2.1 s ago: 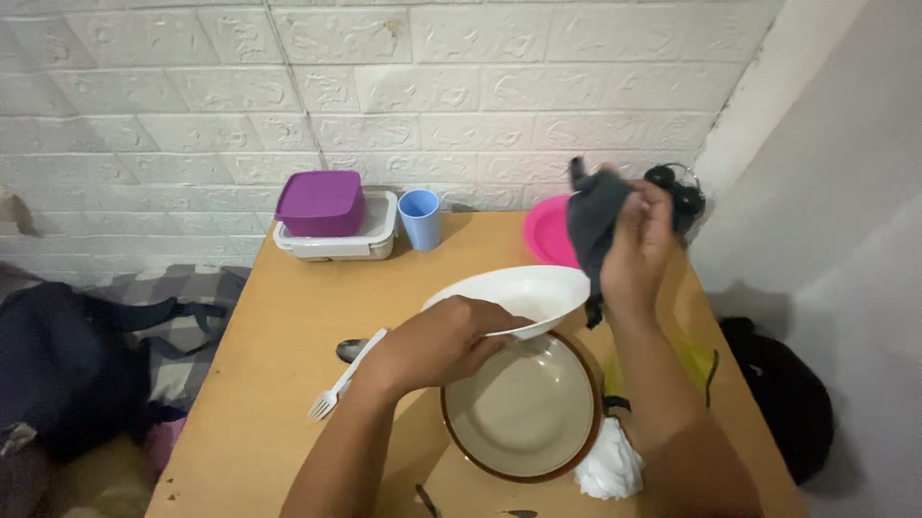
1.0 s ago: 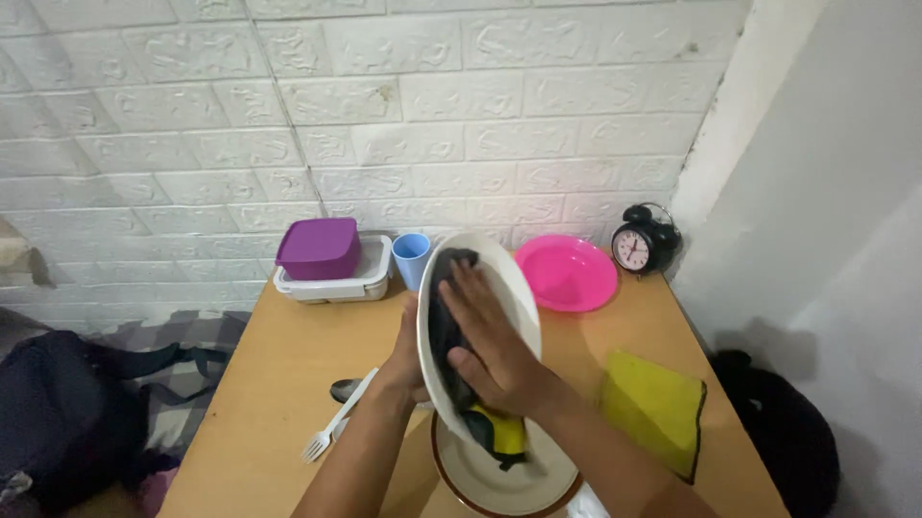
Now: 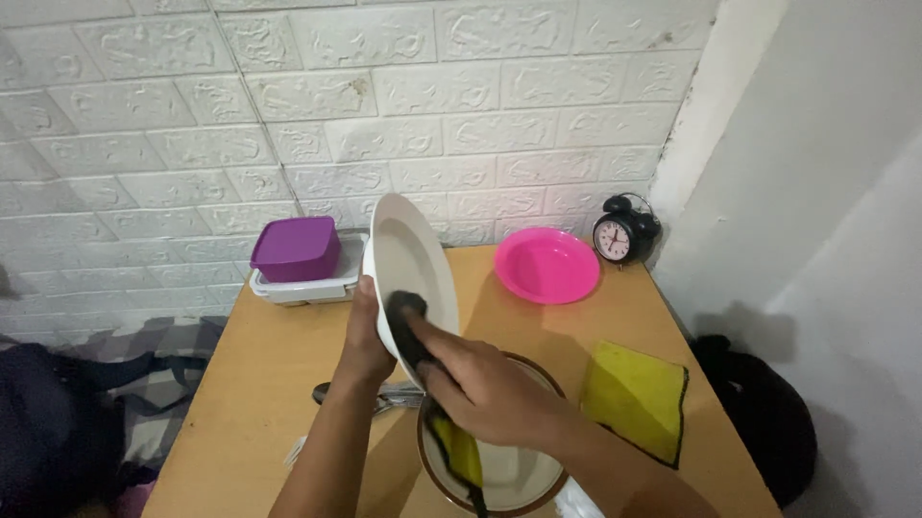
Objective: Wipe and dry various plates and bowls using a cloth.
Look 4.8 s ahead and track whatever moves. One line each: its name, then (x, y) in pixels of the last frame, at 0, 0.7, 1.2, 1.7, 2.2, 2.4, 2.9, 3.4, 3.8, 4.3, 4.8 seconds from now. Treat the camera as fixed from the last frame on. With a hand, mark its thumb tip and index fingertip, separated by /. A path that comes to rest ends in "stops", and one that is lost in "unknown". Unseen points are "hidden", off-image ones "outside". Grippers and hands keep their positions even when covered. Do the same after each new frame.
white deep plate: (412, 281) (418, 279) (402, 298) (467, 281) (537, 249) (541, 257) (548, 262) (536, 262) stops
dark grey and yellow cloth: (428, 381) (416, 375) (504, 312) (562, 375) (548, 362) (553, 357) (551, 358) (552, 363) (540, 364) (531, 362) (529, 359)
left hand: (360, 276)/(405, 253) (365, 286)/(415, 284) (328, 253)/(404, 246) (378, 239)/(438, 228) (487, 227)/(476, 234) (497, 237)/(490, 242) (504, 259)/(491, 253) (489, 261)/(477, 260) (469, 312)/(461, 294) (450, 376)/(452, 370) (386, 351)/(382, 339)
right hand: (427, 367)/(408, 305) (420, 368)/(395, 317) (514, 279)/(503, 245) (537, 303)/(532, 285) (513, 314)/(504, 304) stops

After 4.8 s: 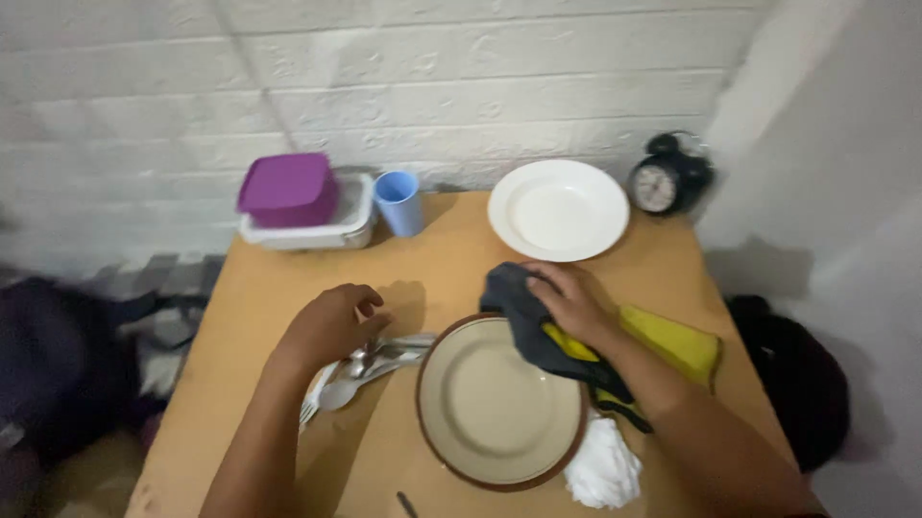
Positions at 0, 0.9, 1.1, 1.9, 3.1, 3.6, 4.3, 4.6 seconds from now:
white deep plate: (558, 210) (558, 210) (558, 210) (558, 210) (546, 207) (463, 262) (474, 258) (490, 258)
dark grey and yellow cloth: (545, 331) (550, 331) (544, 310) (527, 338) (635, 393) stops
pink plastic plate: (595, 207) (595, 207) (595, 207) (595, 207) (595, 207) (595, 207) (615, 252) (626, 255)
white plastic fork: (316, 396) (352, 326) (404, 271) (466, 332) (486, 366) (486, 385) stops
left hand: (386, 316)/(384, 301) (354, 284)/(360, 279) (353, 256)/(354, 255) (485, 331)/(489, 329) (503, 354)/(487, 319) (431, 283)/(428, 282) (447, 271)/(420, 256) (452, 276)/(436, 252)
right hand: (530, 278)/(522, 270) (538, 274)/(526, 266) (558, 258)/(545, 247) (514, 298)/(513, 276) (572, 245)/(564, 249) (540, 289)/(533, 254) (570, 287)/(575, 271) (584, 297)/(590, 277)

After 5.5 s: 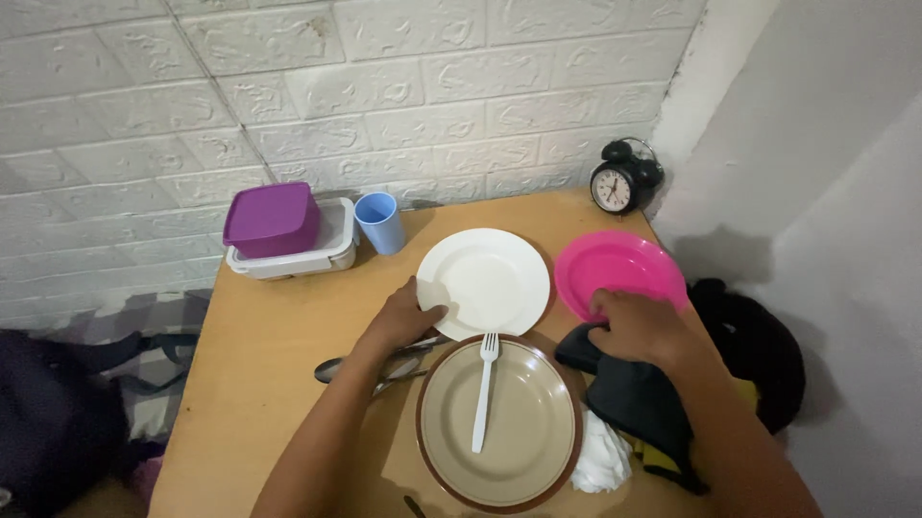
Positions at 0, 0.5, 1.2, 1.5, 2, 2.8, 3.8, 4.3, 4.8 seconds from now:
white deep plate: (483, 283) (481, 284) (481, 280) (486, 286) (480, 278) (480, 278) (480, 278) (486, 282) (410, 312)
pink plastic plate: (619, 275) (582, 278) (610, 264) (611, 263) (599, 254) (601, 262) (620, 261) stops
beige plate with brown rim: (498, 422) (498, 422) (498, 422) (498, 422) (498, 422) (498, 422) (500, 416) (508, 408) (516, 391)
left hand: (445, 307)/(422, 283) (444, 303)/(431, 291) (435, 304)/(430, 277) (436, 310)/(429, 276) (471, 352)/(466, 336) (460, 355)/(468, 333) (462, 349)/(463, 350) (435, 303)/(414, 288) (356, 321)/(348, 309)
right hand: (591, 327)/(594, 310) (563, 299)/(569, 269) (586, 295)/(601, 265) (565, 298)/(584, 272) (577, 300)/(592, 280) (557, 319)/(556, 268) (513, 356)/(522, 339) (525, 352)/(523, 345) (524, 329)/(524, 333)

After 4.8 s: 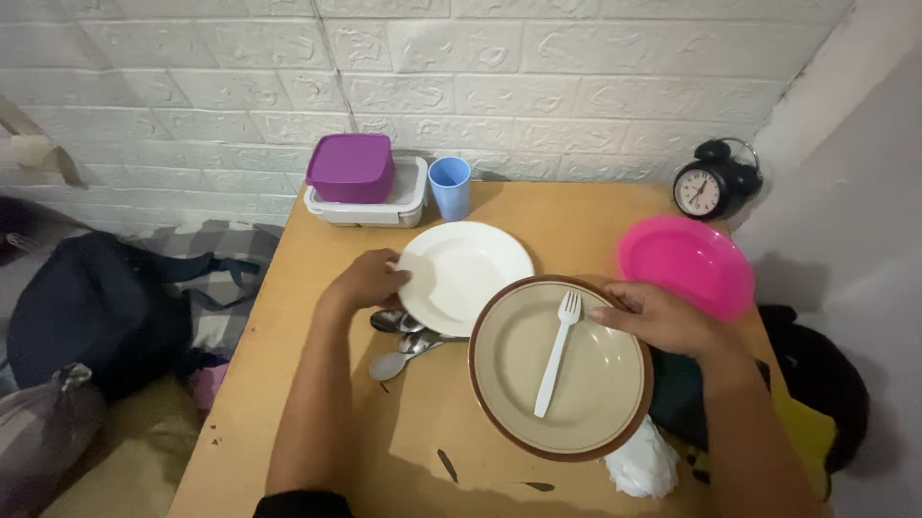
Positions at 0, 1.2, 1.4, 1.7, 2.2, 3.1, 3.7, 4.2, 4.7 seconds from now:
white deep plate: (464, 276) (383, 281) (381, 279) stops
dark grey and yellow cloth: (689, 391) (689, 391) (689, 391) (689, 391) (689, 391) (689, 391) (689, 391) (689, 391) (707, 377)
beige plate with brown rim: (560, 368) (587, 337) (587, 330) (584, 316) (589, 305) (569, 284) (575, 281) (568, 278) (551, 297)
white plastic fork: (556, 354) (556, 354) (556, 354) (556, 354) (556, 354) (520, 258) (457, 327) (456, 331) (455, 336)
left hand: (412, 276)/(404, 264) (467, 335)/(449, 312) (468, 338)/(449, 300) (458, 367)/(430, 344) (464, 350)/(445, 324) (486, 301)/(481, 291) (438, 359)/(419, 360) (471, 242)/(539, 259) (464, 272)/(528, 261)
right hand: (579, 310)/(577, 315) (634, 289)/(614, 284) (636, 285)/(614, 277) (635, 275)/(615, 272) (637, 270)/(624, 269) (616, 264)/(617, 261) (634, 253)/(628, 257) (626, 247)/(616, 244) (674, 341)/(699, 338)

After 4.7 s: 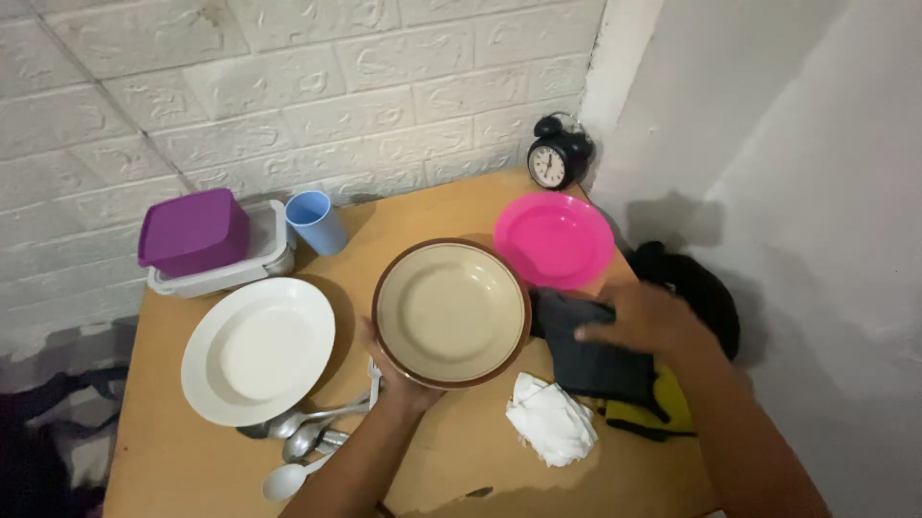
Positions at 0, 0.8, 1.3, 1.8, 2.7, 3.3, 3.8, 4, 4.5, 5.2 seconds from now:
dark grey and yellow cloth: (598, 353) (421, 311) (406, 310) (399, 328) (442, 298) (416, 326) (435, 367) (481, 331) (478, 326) (425, 355)
beige plate with brown rim: (451, 314) (446, 322) (470, 338) (461, 336) (468, 330) (470, 305) (461, 296) (453, 299) (456, 303) (474, 315)
left hand: (353, 316)/(421, 283) (348, 322)/(426, 284) (348, 330)/(403, 285) (354, 338)/(396, 288) (387, 331)/(422, 305) (411, 330)/(427, 300) (397, 337)/(407, 305) (390, 333)/(401, 305) (395, 340)/(413, 308) (412, 350)/(433, 315)
right hand: (571, 322)/(593, 311) (433, 294)/(439, 278) (424, 324)/(421, 294) (418, 335)/(412, 293) (452, 301)/(450, 266) (429, 321)/(424, 285) (431, 339)/(421, 310) (477, 313)/(471, 291) (475, 309)/(470, 285) (432, 323)/(425, 295)

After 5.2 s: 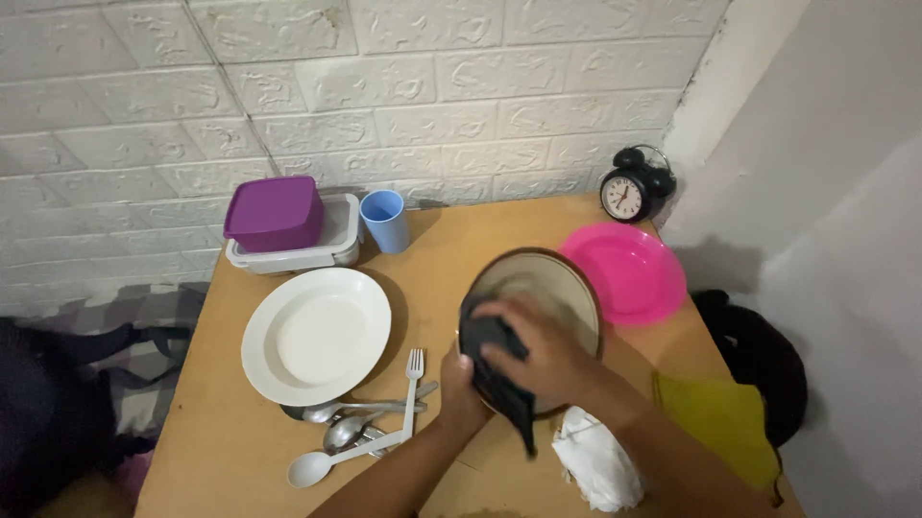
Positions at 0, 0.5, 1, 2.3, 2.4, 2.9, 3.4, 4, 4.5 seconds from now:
dark grey and yellow cloth: (497, 363) (496, 365) (498, 374) (555, 295) (525, 301) (598, 277) (615, 297) (550, 307) (502, 342)
beige plate with brown rim: (530, 329) (522, 324) (524, 323) (527, 321) (542, 330) (488, 278) (511, 310) (494, 311) (498, 315)
left hand: (466, 355)/(488, 324) (457, 347)/(479, 325) (448, 338)/(475, 320) (465, 335)/(492, 322) (478, 341)/(502, 316) (385, 298)/(412, 275) (472, 364)/(492, 345) (424, 353)/(429, 378) (443, 336)/(462, 354)
right hand: (492, 332)/(487, 303) (487, 339)/(482, 303) (489, 340)/(482, 305) (547, 308)/(537, 278) (522, 304)/(516, 274) (586, 254)/(598, 211) (602, 260)/(578, 249) (547, 345)/(543, 282) (508, 360)/(486, 306)

